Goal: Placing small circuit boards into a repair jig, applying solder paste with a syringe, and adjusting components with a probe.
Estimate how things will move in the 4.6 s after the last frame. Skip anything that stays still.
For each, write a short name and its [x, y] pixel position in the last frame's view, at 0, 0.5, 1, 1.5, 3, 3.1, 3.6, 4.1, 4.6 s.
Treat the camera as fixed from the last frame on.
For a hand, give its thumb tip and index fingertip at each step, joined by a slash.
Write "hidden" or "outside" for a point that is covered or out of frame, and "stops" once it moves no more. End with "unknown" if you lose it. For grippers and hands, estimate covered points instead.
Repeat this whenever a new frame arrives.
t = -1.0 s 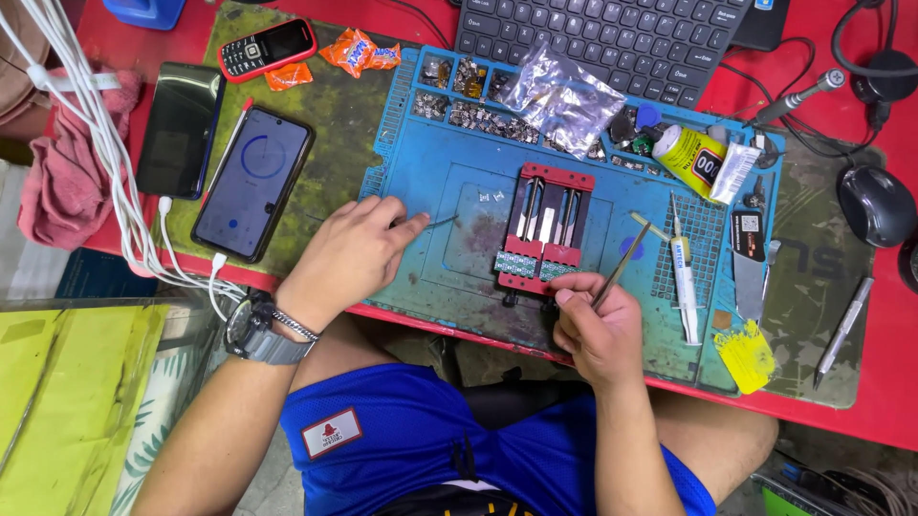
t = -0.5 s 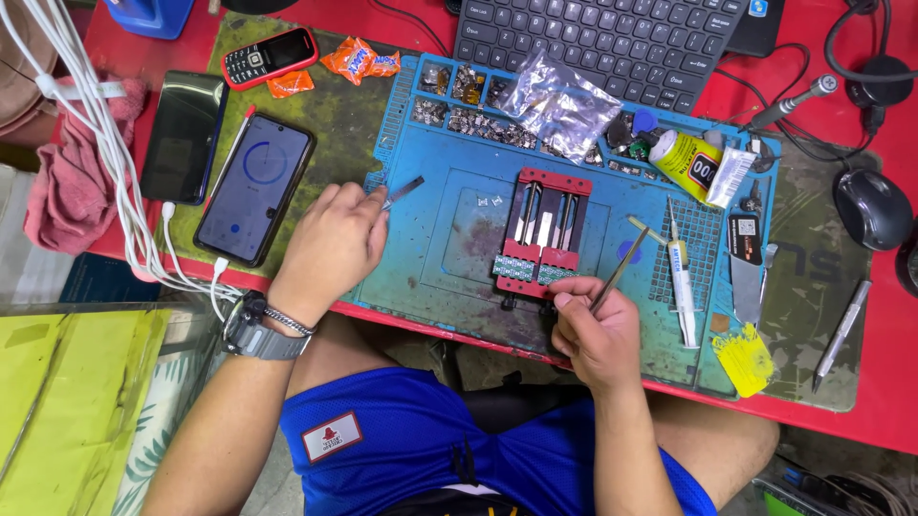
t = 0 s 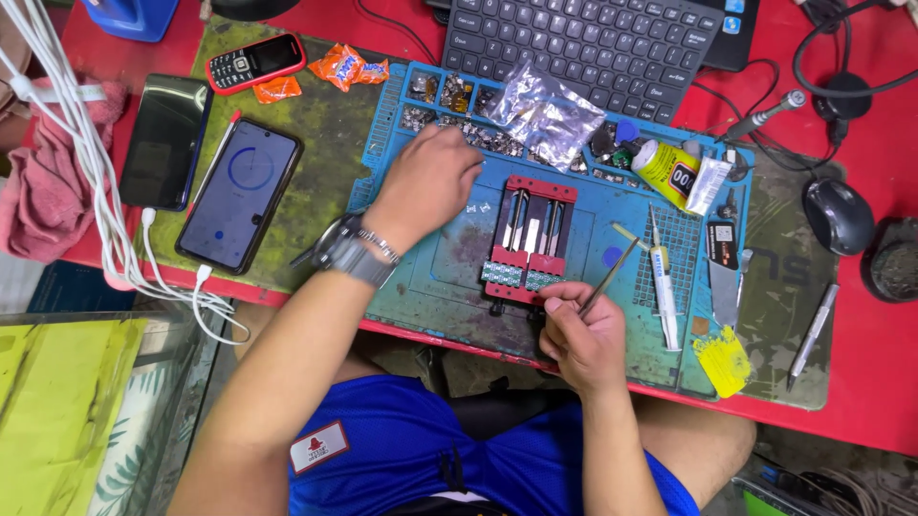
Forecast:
left hand: [472, 173]/[473, 171] [486, 159]/[476, 162] [491, 183]/[483, 184] [461, 192]/[449, 194] [394, 224]/[387, 221] [400, 229]/[392, 229] [431, 233]/[419, 236] [411, 227]/[409, 224] [414, 238]/[406, 240]

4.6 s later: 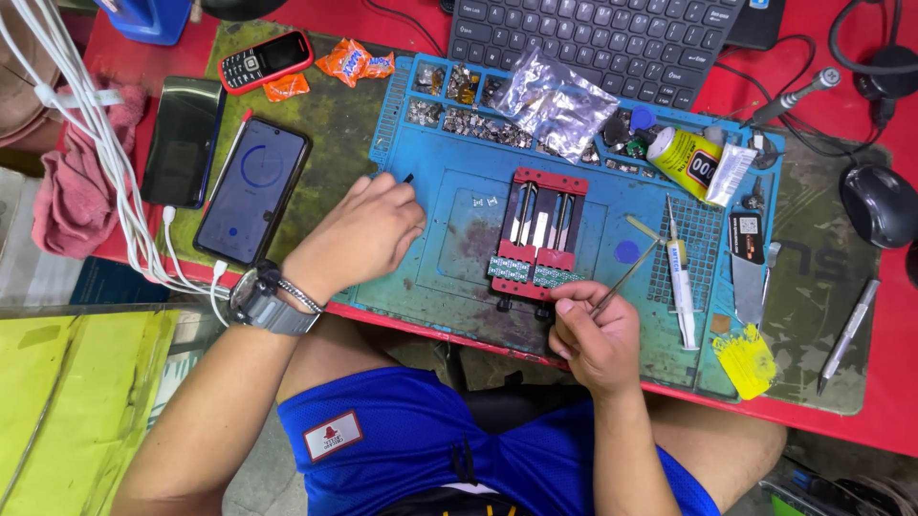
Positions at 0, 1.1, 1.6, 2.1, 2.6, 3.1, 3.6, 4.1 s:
left hand: [421, 232]/[413, 235] [376, 254]/[362, 258] [408, 247]/[391, 249] [427, 243]/[410, 240] [434, 226]/[424, 229] [431, 231]/[425, 227] [428, 238]/[427, 233] [457, 263]/[442, 265]

